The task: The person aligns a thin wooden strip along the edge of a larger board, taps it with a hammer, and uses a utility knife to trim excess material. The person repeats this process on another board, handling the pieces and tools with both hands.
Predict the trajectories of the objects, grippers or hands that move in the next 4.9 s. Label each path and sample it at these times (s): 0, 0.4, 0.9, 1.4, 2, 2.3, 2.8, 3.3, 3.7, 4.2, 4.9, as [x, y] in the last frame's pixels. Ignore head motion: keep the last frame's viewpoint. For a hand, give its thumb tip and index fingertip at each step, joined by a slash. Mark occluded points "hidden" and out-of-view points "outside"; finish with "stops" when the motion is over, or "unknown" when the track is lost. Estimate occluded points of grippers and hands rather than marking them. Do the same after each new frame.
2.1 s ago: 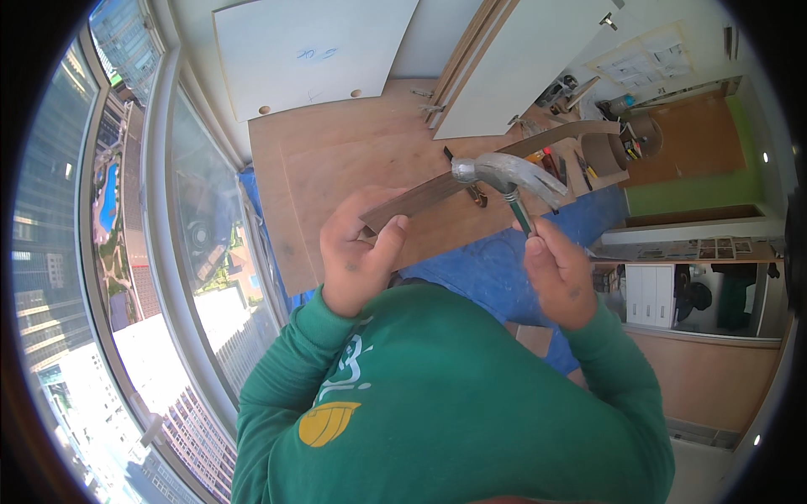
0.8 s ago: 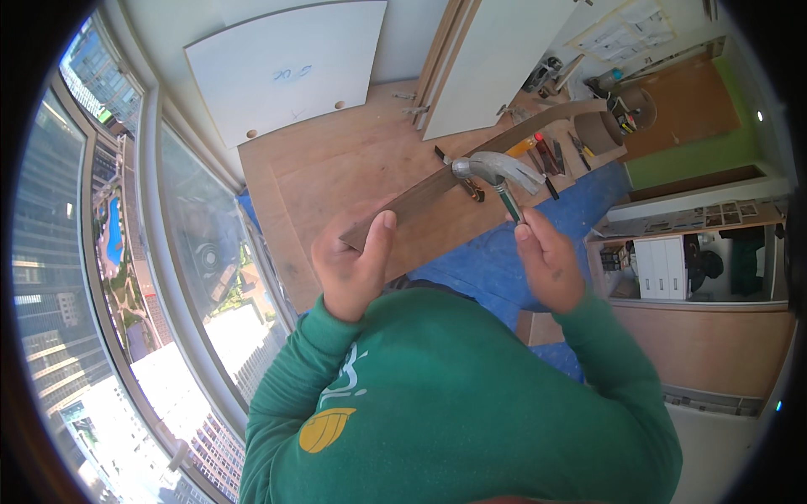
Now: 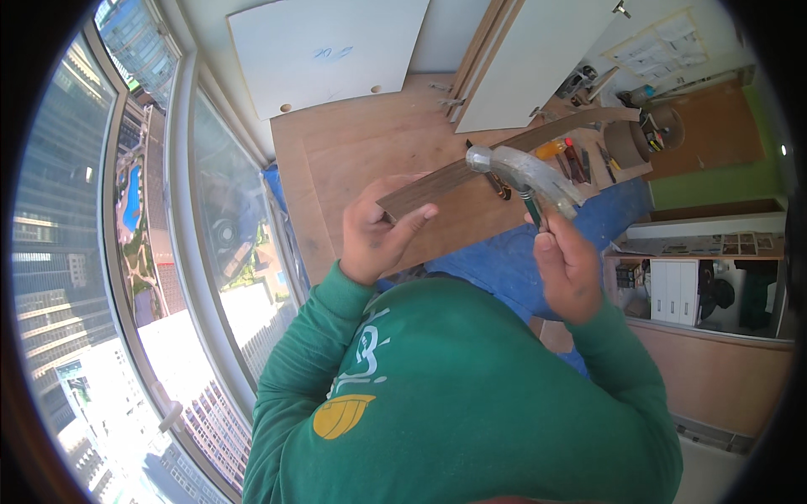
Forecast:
claw hammer with dark teal grip: [527, 197] [507, 202] [478, 227] [461, 221] [458, 215] [474, 211] [372, 210] [516, 139] [491, 156] [482, 167] [577, 115]
wood-grain board with thin edge strip: [448, 179] [440, 181] [464, 168] [468, 166] [469, 165] [480, 162] [463, 172] [460, 168] [451, 179] [448, 186] [488, 163]
left hand: [431, 213]/[421, 181] [424, 218]/[424, 172] [417, 217]/[426, 175] [419, 218]/[426, 179] [422, 215]/[425, 174] [415, 217]/[417, 183] [391, 229]/[397, 212] [396, 216]/[404, 188] [389, 228]/[404, 193] [393, 235]/[404, 198] [407, 223]/[422, 181]
right hand: [531, 237]/[525, 214] [523, 244]/[516, 222] [493, 264]/[486, 238] [496, 267]/[490, 244] [489, 260]/[482, 233] [486, 252]/[478, 241] [407, 236]/[417, 241] [511, 167]/[506, 191] [503, 178]/[495, 197] [505, 184]/[496, 203] [583, 133]/[572, 148]

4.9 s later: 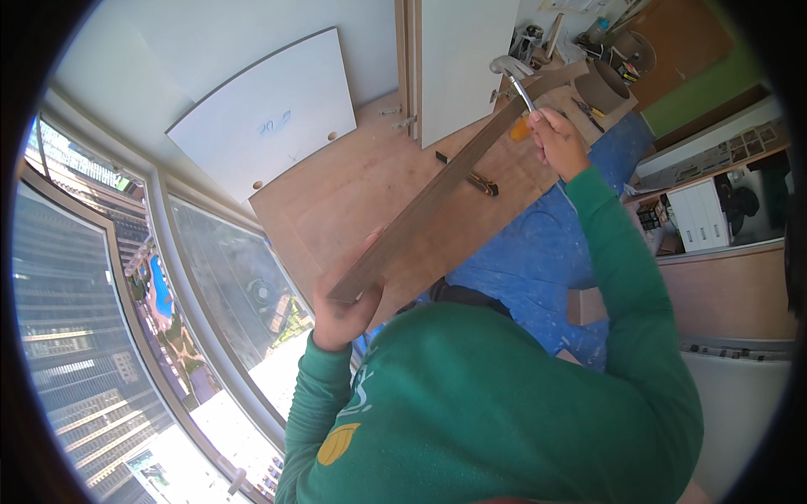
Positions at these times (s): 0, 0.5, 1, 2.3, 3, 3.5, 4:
claw hammer with dark teal grip: [522, 93] [528, 99] [425, 194] [382, 249] [491, 143] [519, 127] [600, 173]
wood-grain board with thin edge strip: [434, 194] [428, 199] [410, 222] [425, 228] [426, 213] [432, 210] [445, 241]
left hand: [375, 280]/[374, 238] [369, 291]/[379, 242] [372, 288]/[382, 240] [392, 289]/[393, 241] [381, 288]/[388, 239] [383, 290]/[390, 252] [438, 325]/[447, 290]
right hand: [535, 111]/[531, 130] [537, 118]/[534, 136] [448, 216]/[466, 231] [408, 273]/[430, 280] [499, 177]/[508, 194] [528, 146]/[535, 167] [588, 168]/[582, 190]

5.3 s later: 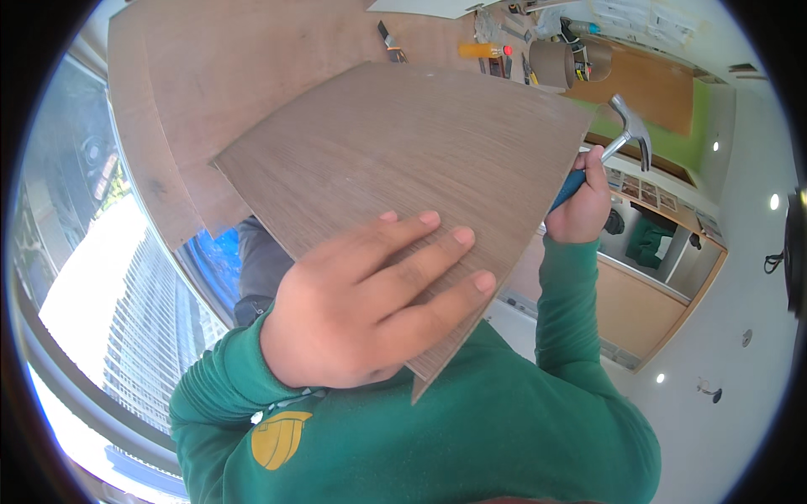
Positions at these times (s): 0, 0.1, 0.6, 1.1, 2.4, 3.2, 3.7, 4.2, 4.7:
claw hammer with dark teal grip: [608, 152] [606, 150] [505, 170] [469, 94] [483, 76] stops
wood-grain board with thin edge strip: [410, 170] [426, 156] [467, 71] [380, 49] [313, 46] [386, 111] [341, 140] [350, 73] outside
left hand: [425, 309]/[465, 264] [416, 293]/[467, 246] [345, 210]/[286, 119] [228, 287]/[80, 263] [128, 307]/[80, 298] [252, 421]/[158, 306] [211, 235]/[211, 221] [100, 228]/[114, 197] unknown
right hand: [601, 150]/[581, 163] [601, 145]/[579, 154] [461, 159]/[461, 175] [432, 102]/[432, 107] [396, 115]/[395, 114] [439, 31]/[406, 55] [401, 70]/[390, 76] outside outside

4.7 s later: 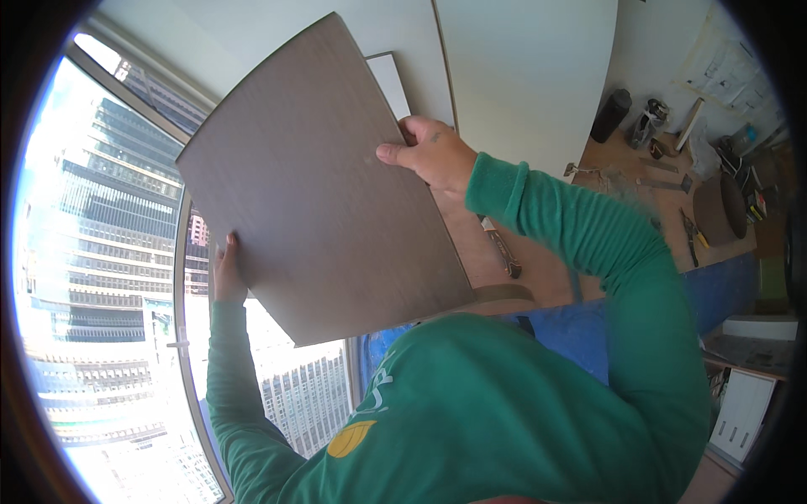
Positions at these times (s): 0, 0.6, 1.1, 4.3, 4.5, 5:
wood-grain board with thin edge strip: [328, 202] [349, 246] [358, 246] [378, 263] [380, 263] [398, 246]
left hand: [226, 241]/[234, 244] [293, 290]/[289, 286] [304, 292]/[299, 286] unknown
right hand: [376, 155]/[380, 148] [436, 236]/[432, 222] [448, 239]/[446, 224] [444, 254]/[439, 228] [448, 253]/[445, 229] [493, 250]/[497, 247]

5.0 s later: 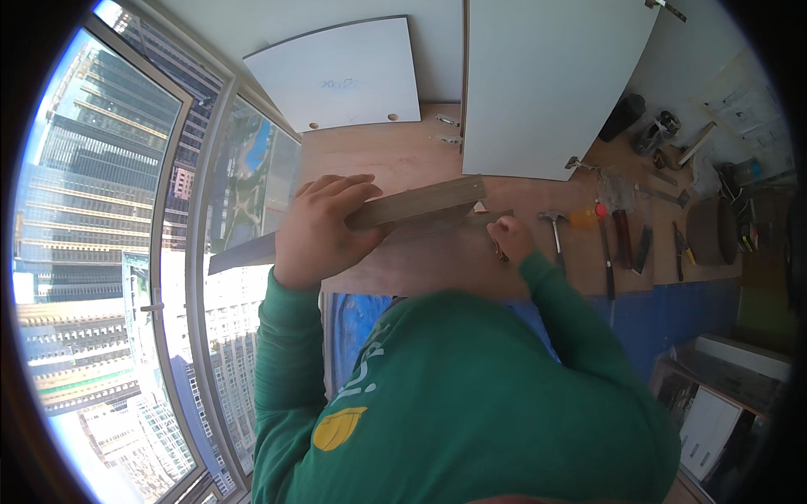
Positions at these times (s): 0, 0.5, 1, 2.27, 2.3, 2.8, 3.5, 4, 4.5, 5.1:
wood-grain board with thin edge strip: [393, 219] [405, 213] [405, 214] [420, 231] [420, 232] [403, 224] [400, 224] [415, 220] [406, 214] [396, 193]
black and yellow utility knife: [498, 247] [498, 247] [498, 247] [498, 247] [498, 247] [498, 247] [498, 247] [498, 247] [478, 223] [514, 274]
left hand: [382, 226]/[372, 189] [380, 223]/[368, 193] [385, 230]/[375, 200] [379, 243]/[359, 211] [378, 242]/[357, 211] [380, 237]/[354, 209] [378, 240]/[352, 211] [375, 226]/[352, 202] [362, 221]/[359, 183] [346, 175]/[350, 148]
right hand: [486, 230]/[490, 228] [487, 245]/[490, 248] [455, 191]/[482, 203] [476, 246]/[473, 190] [475, 249]/[473, 193] [490, 244]/[483, 226] [472, 199]/[461, 193] [504, 171]/[503, 187] [479, 247]/[497, 230] [515, 296]/[524, 286]

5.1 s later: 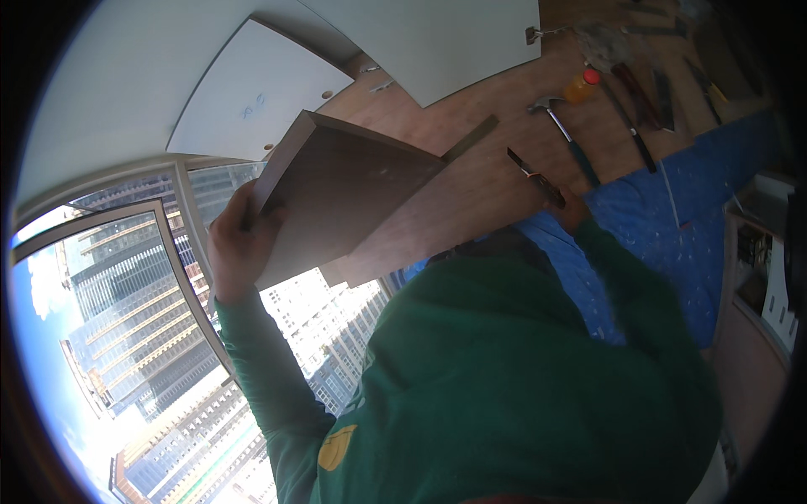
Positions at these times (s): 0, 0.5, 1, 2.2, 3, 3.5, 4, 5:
wood-grain board with thin edge strip: [334, 193] [327, 185] [320, 161] [321, 163] [326, 166] [319, 167] [320, 153] [337, 146]
black and yellow utility knife: [538, 180] [500, 181] [483, 194] [464, 182] [470, 186] [472, 187] [475, 193] [483, 204]
left hand: [274, 213]/[264, 184] [267, 187]/[249, 160] [269, 135]/[247, 115] [270, 152]/[241, 119] [271, 154]/[243, 122] [241, 132]/[243, 109] [234, 121]/[265, 57] [278, 127]/[309, 45]
right hand: [545, 206]/[552, 191] [505, 203]/[513, 200] [482, 209]/[488, 198] [471, 197]/[471, 187] [477, 202]/[479, 193] [477, 202]/[478, 191] [481, 209]/[482, 196] [489, 220]/[490, 203]

